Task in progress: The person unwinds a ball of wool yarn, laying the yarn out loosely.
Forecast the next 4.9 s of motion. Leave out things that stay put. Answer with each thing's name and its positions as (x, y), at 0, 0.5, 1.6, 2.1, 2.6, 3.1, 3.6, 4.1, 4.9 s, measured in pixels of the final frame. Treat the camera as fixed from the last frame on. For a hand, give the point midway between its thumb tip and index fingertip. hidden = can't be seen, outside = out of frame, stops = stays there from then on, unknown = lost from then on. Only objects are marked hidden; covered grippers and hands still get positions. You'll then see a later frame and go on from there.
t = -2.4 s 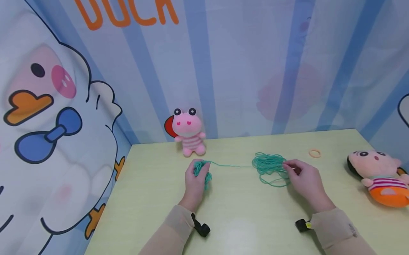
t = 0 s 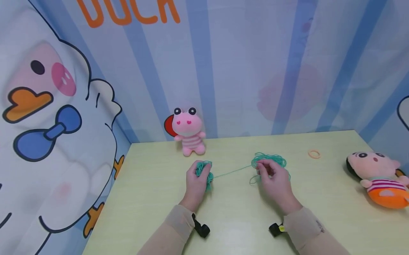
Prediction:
right hand: (252, 161) (277, 160) (252, 164) (216, 170) (229, 165) (263, 161) (278, 166) (275, 168) (217, 174)

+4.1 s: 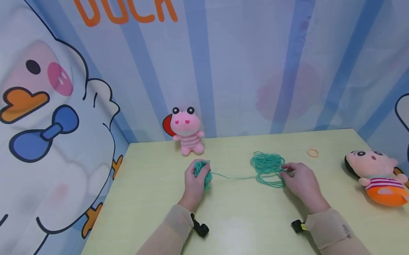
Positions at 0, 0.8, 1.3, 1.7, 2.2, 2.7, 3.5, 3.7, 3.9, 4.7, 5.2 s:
right hand: (273, 167) (216, 173) (234, 168) (256, 162) (277, 161) (277, 170) (218, 180) (222, 180) (230, 175) (269, 160) (280, 166)

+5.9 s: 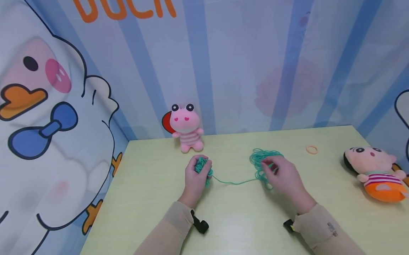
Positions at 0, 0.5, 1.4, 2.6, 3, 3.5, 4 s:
right hand: (256, 162) (216, 173) (219, 172) (275, 157) (279, 164) (243, 167) (215, 172)

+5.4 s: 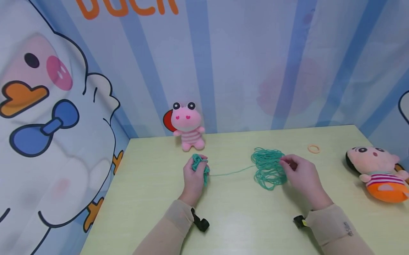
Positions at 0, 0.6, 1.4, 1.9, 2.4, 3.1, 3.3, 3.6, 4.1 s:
loose green yarn loops: (269, 167) (269, 167) (266, 163) (264, 155) stops
right hand: (274, 159) (279, 167) (261, 168) (257, 158) (217, 165) (242, 160) (254, 159) (264, 158) (275, 154)

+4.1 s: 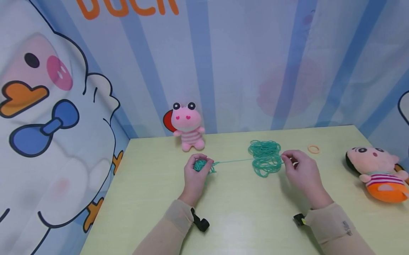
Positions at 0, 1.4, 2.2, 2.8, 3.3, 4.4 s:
right hand: (275, 155) (272, 163) (219, 169) (220, 173) (231, 161) (278, 163)

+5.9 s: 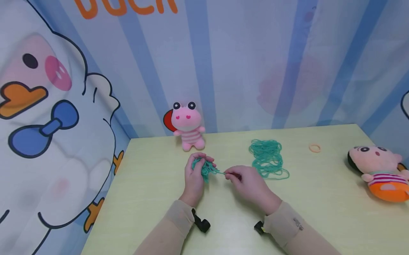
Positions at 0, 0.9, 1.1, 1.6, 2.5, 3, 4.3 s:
left hand: (205, 154) (207, 157) (206, 157) (205, 157) (210, 158) (213, 160) (210, 159)
right hand: (223, 171) (273, 153) (279, 152) (280, 163) (222, 169) (232, 161) (277, 153)

